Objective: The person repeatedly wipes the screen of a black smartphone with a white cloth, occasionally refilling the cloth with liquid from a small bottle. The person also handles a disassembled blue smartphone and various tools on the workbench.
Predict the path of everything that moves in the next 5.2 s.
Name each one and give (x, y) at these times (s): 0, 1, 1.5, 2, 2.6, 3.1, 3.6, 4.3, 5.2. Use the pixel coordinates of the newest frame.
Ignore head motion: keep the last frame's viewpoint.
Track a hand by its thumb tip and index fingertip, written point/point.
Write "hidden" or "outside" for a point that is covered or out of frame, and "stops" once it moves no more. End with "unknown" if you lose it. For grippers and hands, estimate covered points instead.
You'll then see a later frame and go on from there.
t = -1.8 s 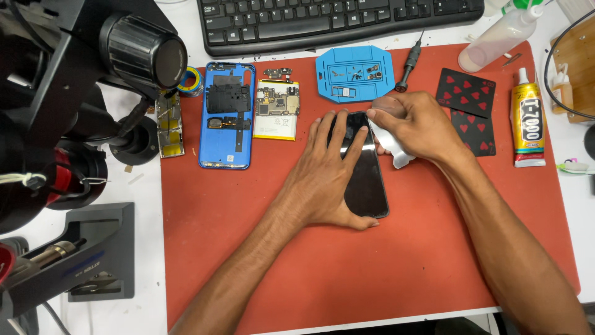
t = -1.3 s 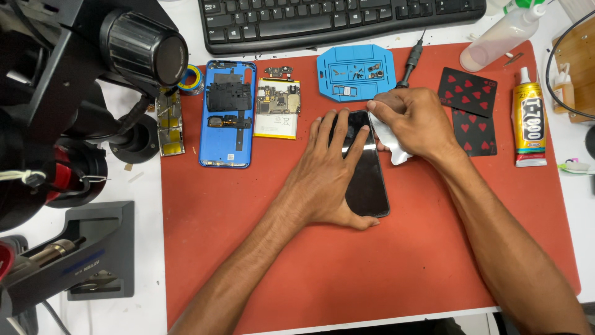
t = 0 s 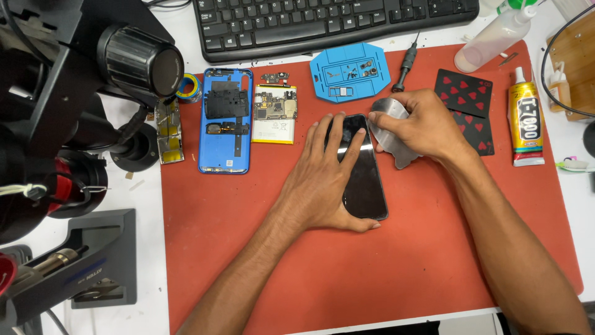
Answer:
thin metal pry tool: (391, 132) (387, 127) (385, 113) (391, 129) (393, 133) (386, 128) (386, 127) (387, 124) (395, 118)
right hand: (369, 114)/(385, 130) (367, 108)/(374, 119) (371, 85)/(379, 101) (370, 109)/(379, 124) (371, 117)/(380, 130) (369, 106)/(378, 118) (368, 100)/(376, 122) (371, 95)/(377, 110) (372, 104)/(377, 109)

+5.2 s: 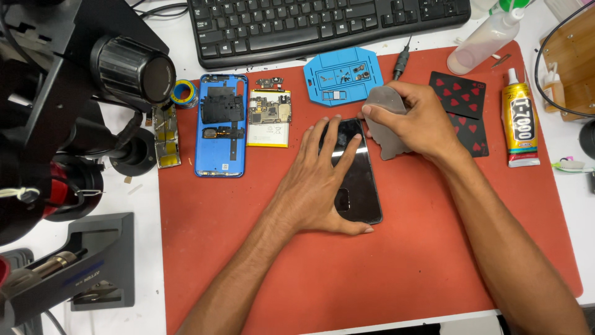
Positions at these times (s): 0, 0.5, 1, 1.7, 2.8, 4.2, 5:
thin metal pry tool: (387, 121) (388, 122) (376, 118) (382, 130) (380, 131) (379, 140) (393, 194)
right hand: (364, 107)/(369, 112) (368, 109)/(370, 113) (362, 117)/(373, 121) (362, 115)/(372, 129) (365, 114)/(372, 127) (363, 124)/(378, 136) (374, 180)/(395, 199)

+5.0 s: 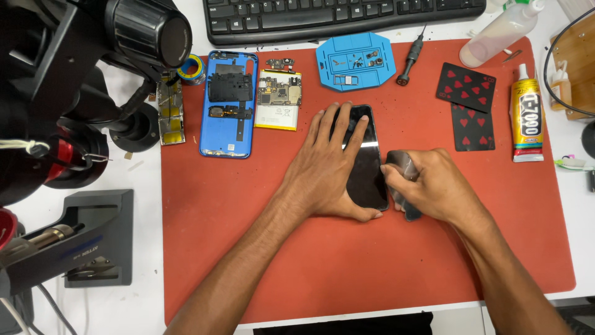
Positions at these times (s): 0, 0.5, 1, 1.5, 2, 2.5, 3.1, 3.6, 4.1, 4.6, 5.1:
thin metal pry tool: (403, 182) (407, 202) (408, 214) (405, 203) (398, 171) (394, 143) (388, 121) (387, 108) (395, 125) (391, 126) (389, 125)
right hand: (384, 168)/(404, 187) (390, 187)/(401, 208) (392, 197)/(405, 220) (388, 183)/(405, 210) (385, 151)/(400, 179) (383, 121)/(395, 149) (376, 98)/(395, 121) (370, 85)/(388, 108) (371, 107)/(382, 123) (374, 98)/(389, 121) (374, 95)/(386, 119)

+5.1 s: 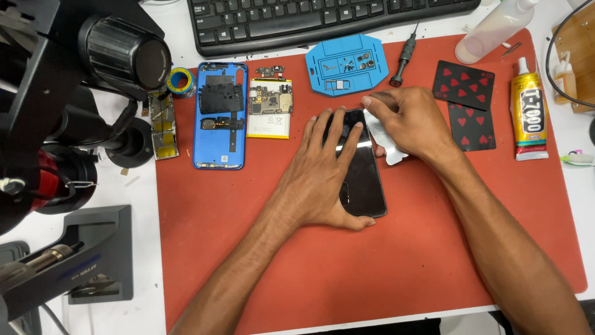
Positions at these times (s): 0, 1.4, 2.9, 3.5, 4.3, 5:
thin metal pry tool: (384, 128) (384, 126) (385, 114) (393, 99) (395, 99) (384, 96)
right hand: (367, 98)/(380, 122) (365, 91)/(394, 119) (372, 74)/(392, 107) (360, 107)/(377, 93) (364, 102)/(386, 85) (370, 106)/(388, 86)

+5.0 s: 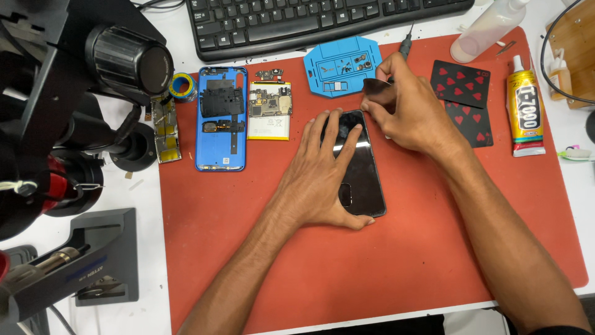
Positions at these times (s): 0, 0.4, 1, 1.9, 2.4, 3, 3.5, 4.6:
thin metal pry tool: (380, 97) (385, 98) (375, 96) (408, 83) (423, 79) (426, 74) (393, 123) (401, 180)
right hand: (368, 107)/(385, 87) (359, 107)/(385, 83) (363, 105)/(385, 84) (382, 91)/(412, 68) (393, 90)/(421, 65) (403, 79)/(420, 65) (370, 110)/(377, 124) (378, 171)/(394, 193)

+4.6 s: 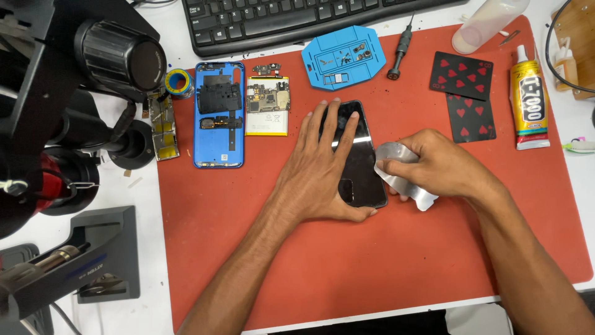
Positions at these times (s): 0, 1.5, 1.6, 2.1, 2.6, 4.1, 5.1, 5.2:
thin metal pry tool: (403, 174) (393, 158) (392, 155) (388, 143) (383, 123) (388, 119) (393, 136) (393, 136)
right hand: (379, 165)/(396, 187) (378, 140)/(388, 162) (378, 137)/(390, 161) (377, 123)/(389, 148) (370, 103)/(388, 129) (371, 94)/(377, 122) (372, 122)/(389, 144) (368, 121)/(386, 145)

